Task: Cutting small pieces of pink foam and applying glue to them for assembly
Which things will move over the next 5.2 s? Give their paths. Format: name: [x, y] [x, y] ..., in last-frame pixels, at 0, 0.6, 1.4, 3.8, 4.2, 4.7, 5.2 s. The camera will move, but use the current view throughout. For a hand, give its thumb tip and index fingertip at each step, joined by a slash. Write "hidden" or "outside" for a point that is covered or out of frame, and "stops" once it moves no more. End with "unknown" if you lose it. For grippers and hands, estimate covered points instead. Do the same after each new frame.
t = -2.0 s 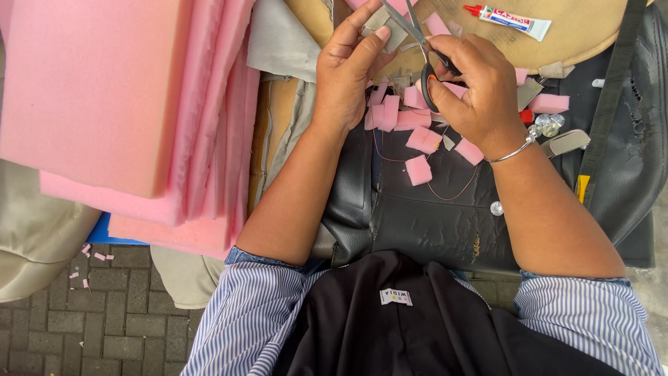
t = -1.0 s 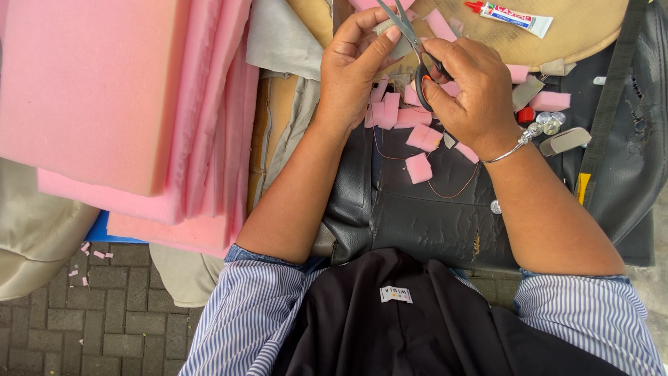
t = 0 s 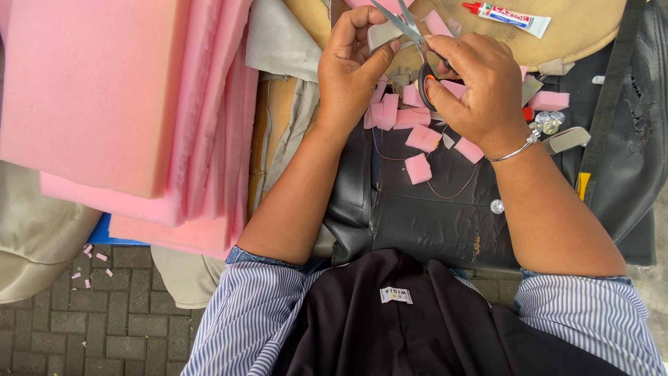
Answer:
scissors with black and orange handles: [421, 45] [428, 46] [453, 47] [460, 93] stops
grey fabric-covered foam pad: [384, 33] [388, 33] [385, 29] [485, 101] stops
small grey fabric patch: hidden hidden hidden hidden [493, 68] [474, 83] [455, 99]
left hand: [395, 46]/[382, 20] [397, 47]/[387, 19] [391, 32]/[389, 8] [408, 90]/[410, 72] [413, 111]/[392, 112] [394, 105]/[394, 102] [385, 66]/[387, 67]
right hand: [434, 79]/[427, 43] [437, 71]/[433, 43] [472, 76]/[462, 47] [467, 57]/[484, 58] [500, 78]/[513, 79] [482, 71]/[501, 76] [456, 106]/[473, 101]

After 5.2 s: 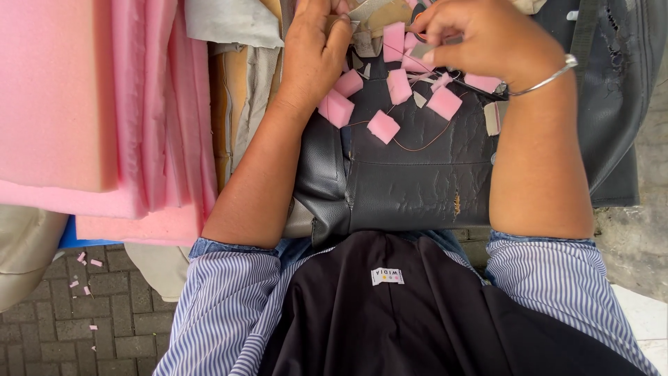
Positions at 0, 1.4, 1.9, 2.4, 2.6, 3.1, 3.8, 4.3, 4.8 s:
scissors with black and orange handles: [422, 40] [422, 40] [422, 40] [422, 40] [422, 40] [422, 40] [422, 40] [420, 19] outside
small grey fabric patch: [422, 51] [407, 22] [399, 17] [406, 7] [405, 7] [404, 6] [408, 5] [373, 27] [373, 27]
small pink foam scrap: hidden [374, 16] [375, 17] [363, 19] [359, 19] [347, 21] hidden hidden hidden
left hand: [340, 21]/[343, 22] [351, 25]/[370, 12] [358, 21]/[374, 13] [306, 47]/[303, 42] [300, 51]/[311, 42] [332, 11]/[341, 23] [353, 106]/[358, 51] [351, 77]/[352, 66] [364, 68]/[378, 61]
right hand: [424, 59]/[441, 52] [416, 26]/[418, 16] [406, 15]/[403, 23] [417, 3]/[437, 14] [414, 0]/[433, 17] [422, 2]/[427, 7] outside [426, 45]/[438, 24] [453, 9]/[436, 2]

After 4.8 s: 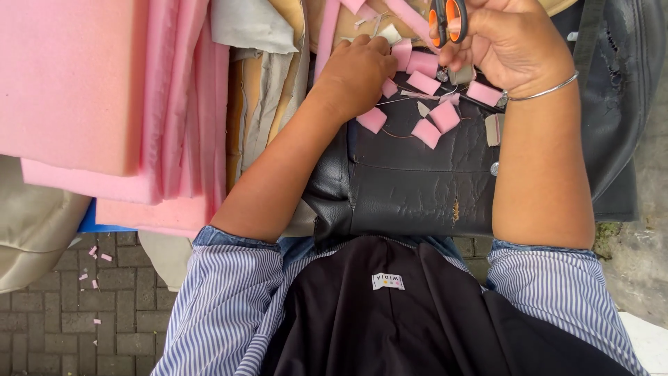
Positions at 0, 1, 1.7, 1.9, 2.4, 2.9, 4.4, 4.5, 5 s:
scissors with black and orange handles: [447, 15] outside outside outside outside outside outside outside outside
small pink foam rectangle: hidden [437, 4] [438, 9] [418, 22] outside outside outside outside outside
left hand: [374, 79]/[387, 74] [345, 4]/outside outside [409, 17]/outside outside outside outside outside outside
right hand: [456, 27]/[440, 20] outside [446, 5]/outside [424, 22]/outside [394, 39]/[392, 21] [395, 42]/[384, 31] [410, 30]/[406, 13] [407, 41]/[401, 16] [400, 49]/[395, 32]

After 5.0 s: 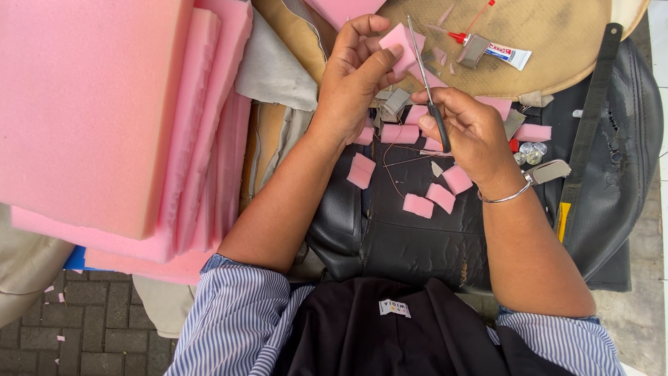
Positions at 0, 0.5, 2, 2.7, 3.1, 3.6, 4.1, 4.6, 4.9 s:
scissors with black and orange handles: [427, 88] [426, 90] [418, 93] [424, 92] [422, 92] [419, 93] [422, 91] [442, 84] [441, 80]
small pink foam rectangle: [402, 47] [406, 62] [394, 50] [403, 58] [400, 58] [398, 55] [403, 60] [406, 64] [405, 57]
left hand: [396, 49]/[388, 28] [407, 59]/[401, 50] [402, 56]/[381, 54] [408, 61]/[388, 57] [406, 60]/[386, 59] [406, 58]/[386, 57] [409, 65]/[392, 62] [413, 67]/[394, 54] [410, 59]/[404, 39]
right hand: [421, 121]/[415, 101] [417, 123]/[412, 99] [409, 122]/[406, 109] [414, 116]/[409, 116] [412, 118]/[409, 116] [409, 121]/[409, 118] [411, 117]/[411, 121] [426, 105]/[426, 99] [423, 117]/[443, 93]

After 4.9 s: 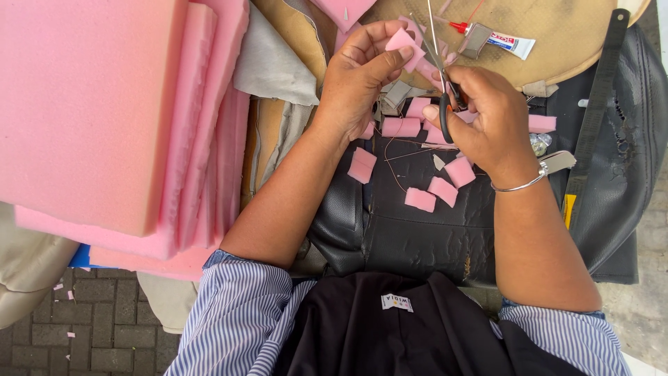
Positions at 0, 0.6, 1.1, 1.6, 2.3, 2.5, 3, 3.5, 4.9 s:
scissors with black and orange handles: [441, 71] [436, 78] [487, 77] [378, 165] [398, 166] stops
small pink foam rectangle: [405, 49] [408, 50] [380, 35] [389, 38] [401, 42] [409, 54] [422, 58] [415, 52] hidden
small grey fabric patch: [397, 95] [397, 95] [397, 95] [397, 95] [433, 79] [441, 79] [440, 76] [431, 67] [433, 78]
left hand: [409, 51]/[403, 31] [409, 53]/[399, 38] [380, 33]/[371, 20] unknown
right hand: [423, 110]/[444, 85] [442, 109]/[447, 97] [465, 94]/[484, 59] [420, 159]/[382, 152] [437, 71]/[424, 67] [462, 77]/[431, 68] [436, 81]/[434, 68] [449, 77]/[448, 41] unknown

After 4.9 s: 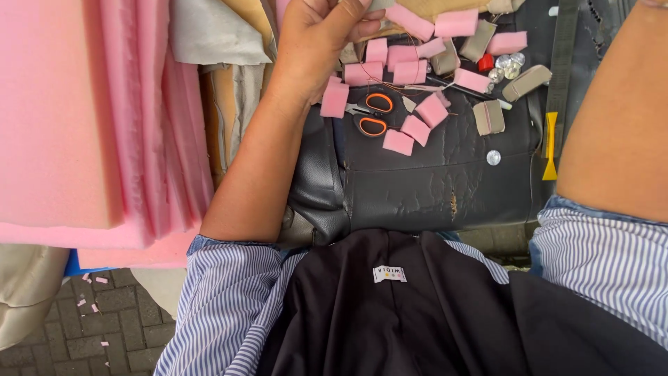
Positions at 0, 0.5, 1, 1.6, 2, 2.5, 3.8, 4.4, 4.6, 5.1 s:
small pink foam rectangle: hidden [473, 96] [446, 83] [413, 67] [367, 12] [370, 13] [372, 28] [360, 12] [356, 7] outside
small grey fabric patch: [378, 4] [470, 84] [474, 123] [421, 51] [353, 15] [355, 16] [370, 16] [355, 11] [358, 3] [354, 2]
shiny silver button: [494, 158] [494, 158] [494, 158] [549, 163] [566, 132] [590, 88] hidden hidden hidden hidden
left hand: outside/[368, 1] [461, 91]/[483, 74] [448, 125]/[484, 116] [410, 49]/[433, 34] [348, 20]/outside [350, 20]/outside [365, 21]/[365, 1] [357, 21]/outside [352, 17]/outside [352, 14]/outside

